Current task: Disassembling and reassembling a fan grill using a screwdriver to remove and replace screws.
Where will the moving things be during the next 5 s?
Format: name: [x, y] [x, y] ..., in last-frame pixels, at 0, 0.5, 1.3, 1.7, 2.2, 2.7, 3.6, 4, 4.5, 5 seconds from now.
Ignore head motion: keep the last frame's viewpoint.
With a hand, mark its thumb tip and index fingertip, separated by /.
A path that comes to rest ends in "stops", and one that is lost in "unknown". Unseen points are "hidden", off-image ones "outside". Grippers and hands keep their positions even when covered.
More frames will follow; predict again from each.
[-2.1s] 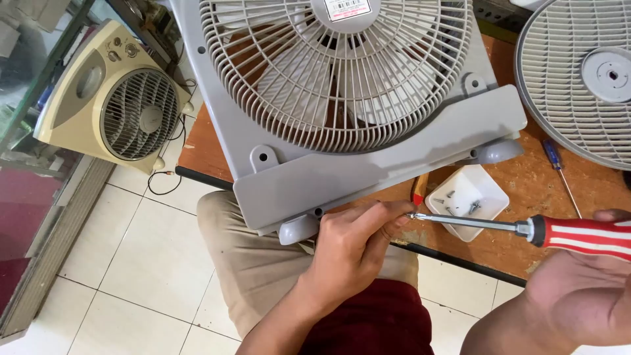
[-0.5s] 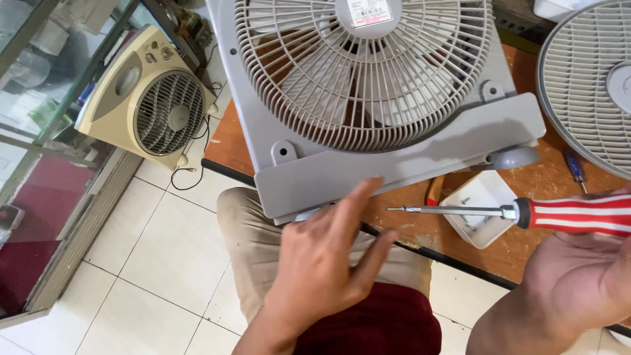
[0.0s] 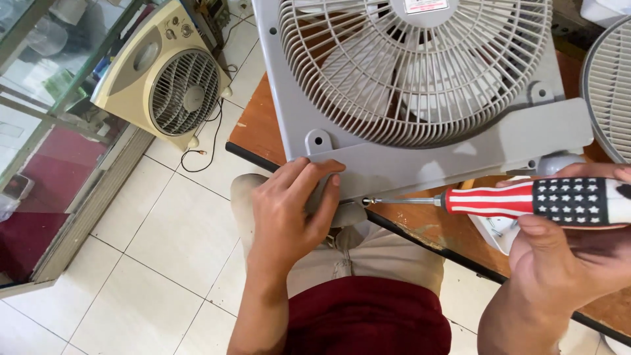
stars-and-stripes screwdriver: [508, 201] [451, 214] [393, 213] [401, 214] [397, 206] [394, 215] [399, 223] [436, 215] [406, 223] [410, 226]
left hand: [329, 175]/[339, 171] [323, 167]/[332, 168] [326, 167]/[335, 170] [297, 199]/[293, 183] [305, 202]/[289, 183] [304, 202]/[290, 181] [307, 201]/[290, 179] stops
right hand: [526, 212]/[614, 174] [432, 241]/[520, 192] [390, 284]/[407, 220] [414, 250]/[433, 236] [413, 229]/[414, 211] [411, 241]/[412, 214] [378, 253]/[408, 226] [448, 251]/[482, 215] [391, 253]/[427, 221] [393, 251]/[436, 221]

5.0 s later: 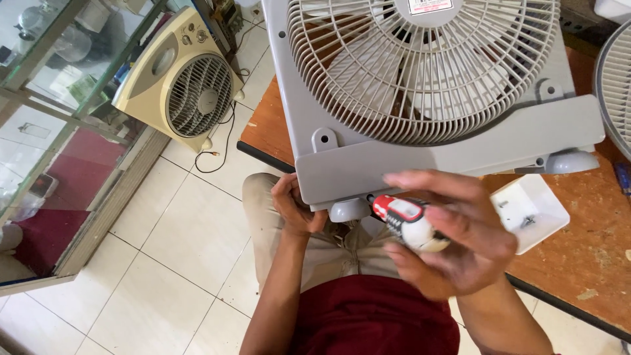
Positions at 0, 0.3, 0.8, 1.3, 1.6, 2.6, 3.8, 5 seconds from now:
stars-and-stripes screwdriver: [406, 220] [397, 215] [411, 217] [402, 218] [394, 219] [380, 234] [348, 237] [353, 221]
white plastic screw tray: [530, 211] [530, 211] [530, 211] [530, 211] [530, 211] [530, 211] [553, 215] [577, 213]
left hand: [315, 198]/[298, 179] [312, 207]/[295, 187] [349, 193]/[342, 195] [347, 194]/[346, 199] [348, 195]/[344, 205] [341, 233]/[336, 213] [379, 213]/[361, 218] [381, 215]/[365, 212]
right hand: [392, 245]/[429, 213] [386, 237]/[393, 215] [419, 245]/[420, 211] [398, 244]/[401, 217] [374, 235]/[393, 213] [347, 245]/[379, 222] [515, 237]/[586, 203] [473, 193]/[487, 200]

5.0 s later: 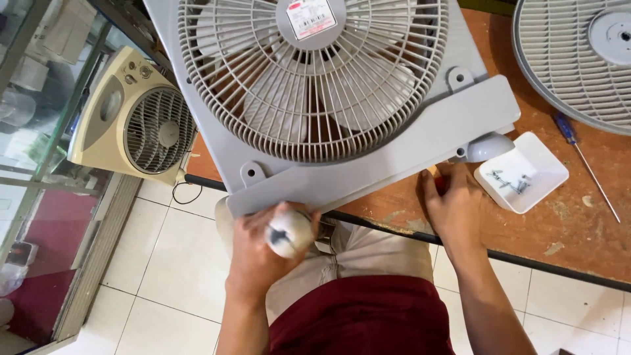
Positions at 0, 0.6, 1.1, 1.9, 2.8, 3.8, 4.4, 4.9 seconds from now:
stars-and-stripes screwdriver: [289, 231] [311, 231] [334, 224] [307, 232] [281, 260] [281, 267] [285, 257] [287, 253]
left hand: [313, 219]/[303, 219] [297, 231]/[304, 203] [308, 230]/[303, 205] [309, 237]/[285, 231] [288, 240]/[295, 214] [294, 219]/[285, 229] [306, 221]/[293, 219] [302, 225]/[285, 229]
right hand: [425, 171]/[441, 174] [301, 281]/[296, 207] [330, 251]/[352, 194] [296, 255]/[304, 214] [290, 284]/[258, 236] [275, 287]/[260, 251] [270, 283]/[258, 239] [283, 262]/[281, 241]

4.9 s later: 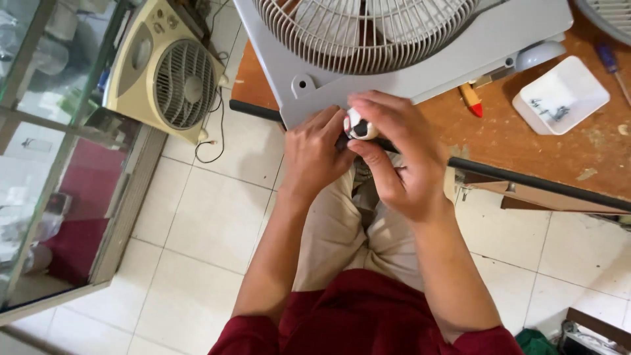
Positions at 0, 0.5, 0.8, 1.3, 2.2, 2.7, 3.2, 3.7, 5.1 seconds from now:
left hand: [355, 129]/[338, 135] [349, 133]/[341, 137] [342, 132]/[343, 134] [358, 140]/[351, 121] [359, 133]/[352, 123] [363, 136]/[348, 128] [352, 137]/[344, 130] [344, 133]/[346, 130] [311, 149]/[333, 117]
right hand: [352, 138]/[357, 108] [325, 155]/[353, 101] [330, 143]/[343, 106] [345, 139]/[359, 106] [354, 131]/[368, 103] [350, 152]/[359, 107] [351, 141]/[362, 113] [345, 134]/[373, 104] [345, 136]/[369, 96]

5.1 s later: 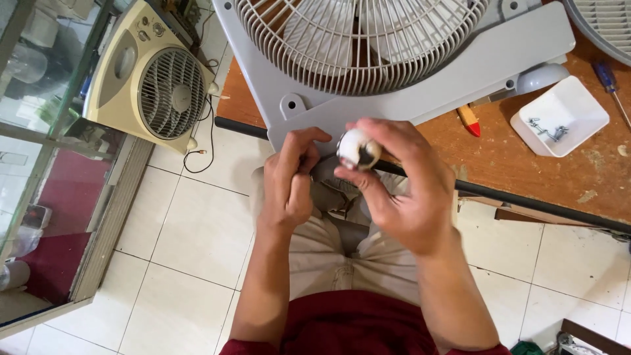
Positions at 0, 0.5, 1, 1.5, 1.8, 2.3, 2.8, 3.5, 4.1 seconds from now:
stars-and-stripes screwdriver: [357, 150] [394, 128] [507, 169] [594, 145] outside outside outside outside outside
left hand: [301, 176]/[324, 142] [283, 148]/[292, 133] [291, 144]/[290, 136] [373, 194]/[387, 190] [411, 192]/[424, 200] [440, 187]/[452, 189] [436, 192]/[447, 194] [439, 192]/[446, 191] [479, 184]/[476, 158]
right hand: [337, 168]/[364, 127] [368, 143]/[404, 100] [543, 189]/[579, 177] unknown

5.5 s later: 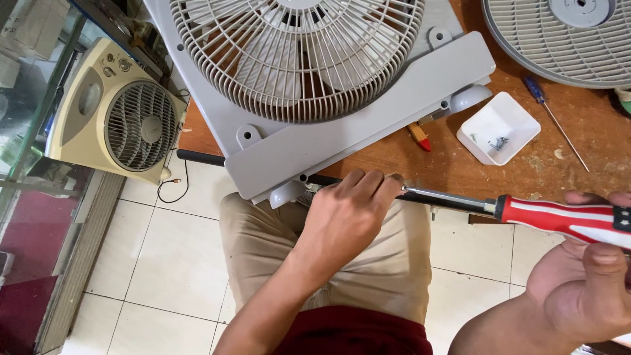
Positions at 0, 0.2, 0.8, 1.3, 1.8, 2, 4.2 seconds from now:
stars-and-stripes screwdriver: [537, 214] [531, 216] [466, 176] [433, 183] [441, 171] [449, 162] [523, 13]
small metal screw: [402, 187] [398, 187] [332, 174] [301, 173] [313, 176] [321, 164] [442, 31]
left hand: [370, 184]/[389, 185] [365, 186]/[385, 184] [318, 174]/[329, 171] [283, 172]/[282, 190] [299, 176]/[292, 190] [285, 172]/[298, 179] [403, 29]/[416, 33]
right hand: [604, 245]/[623, 221] [577, 248]/[611, 234] [540, 189]/[549, 155] [484, 203]/[523, 165] [484, 184]/[513, 144] [502, 161]/[520, 141] [580, 11]/outside

